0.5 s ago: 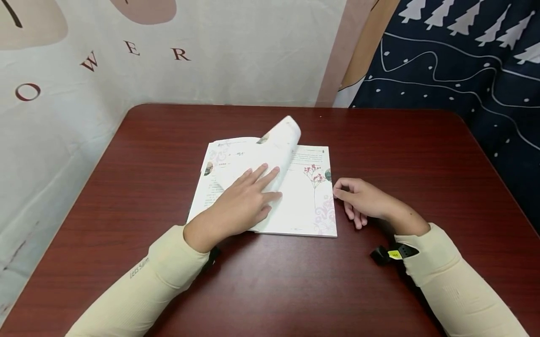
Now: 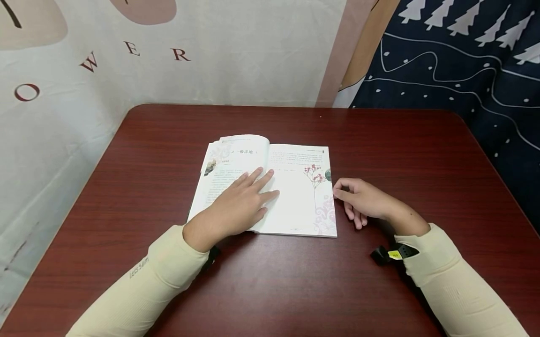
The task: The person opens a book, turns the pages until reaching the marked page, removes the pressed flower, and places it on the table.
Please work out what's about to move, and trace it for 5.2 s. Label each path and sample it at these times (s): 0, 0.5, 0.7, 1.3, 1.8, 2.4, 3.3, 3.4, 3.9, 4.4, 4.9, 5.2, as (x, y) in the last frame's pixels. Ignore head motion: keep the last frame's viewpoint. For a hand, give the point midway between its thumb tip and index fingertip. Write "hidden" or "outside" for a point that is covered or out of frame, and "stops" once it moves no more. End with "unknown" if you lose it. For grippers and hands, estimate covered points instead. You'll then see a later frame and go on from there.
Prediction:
pink pressed flower sprig: (315, 180) (315, 180) (315, 180) (315, 180) (315, 180) (313, 180) (320, 179) (321, 179) (322, 179) (325, 179) (333, 177) (339, 175)

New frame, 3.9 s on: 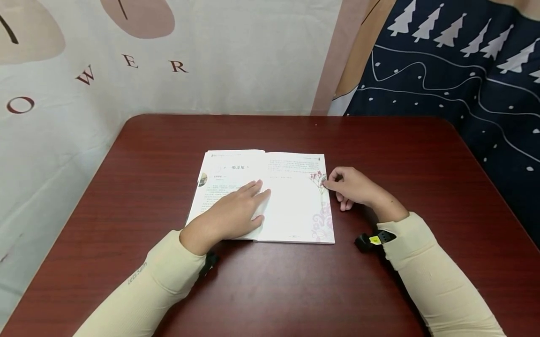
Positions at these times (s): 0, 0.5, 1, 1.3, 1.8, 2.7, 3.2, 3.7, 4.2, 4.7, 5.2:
pink pressed flower sprig: (319, 185) (322, 185) (329, 182) (335, 180) (338, 181) (341, 183) (341, 182) (341, 183) (341, 183) (340, 178) (340, 178)
right hand: (320, 186) (320, 186) (328, 179) (334, 176) (338, 178) (342, 180) (342, 179) (342, 178) (338, 182) (327, 202) (325, 207)

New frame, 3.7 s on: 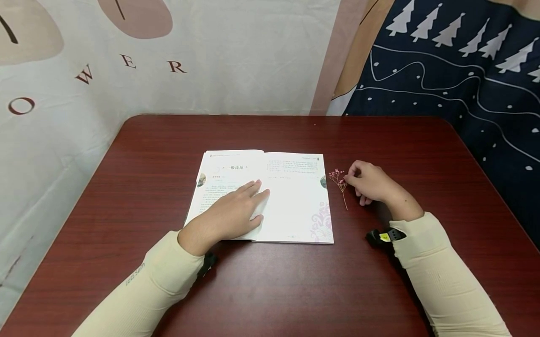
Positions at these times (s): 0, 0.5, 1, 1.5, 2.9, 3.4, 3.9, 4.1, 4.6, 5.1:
white paperback book: (260, 197) (260, 197) (260, 197) (260, 196) (263, 196) (262, 196) (263, 196) (263, 196) (267, 196) (271, 197)
right hand: (341, 178) (338, 182) (326, 202) (324, 208) stops

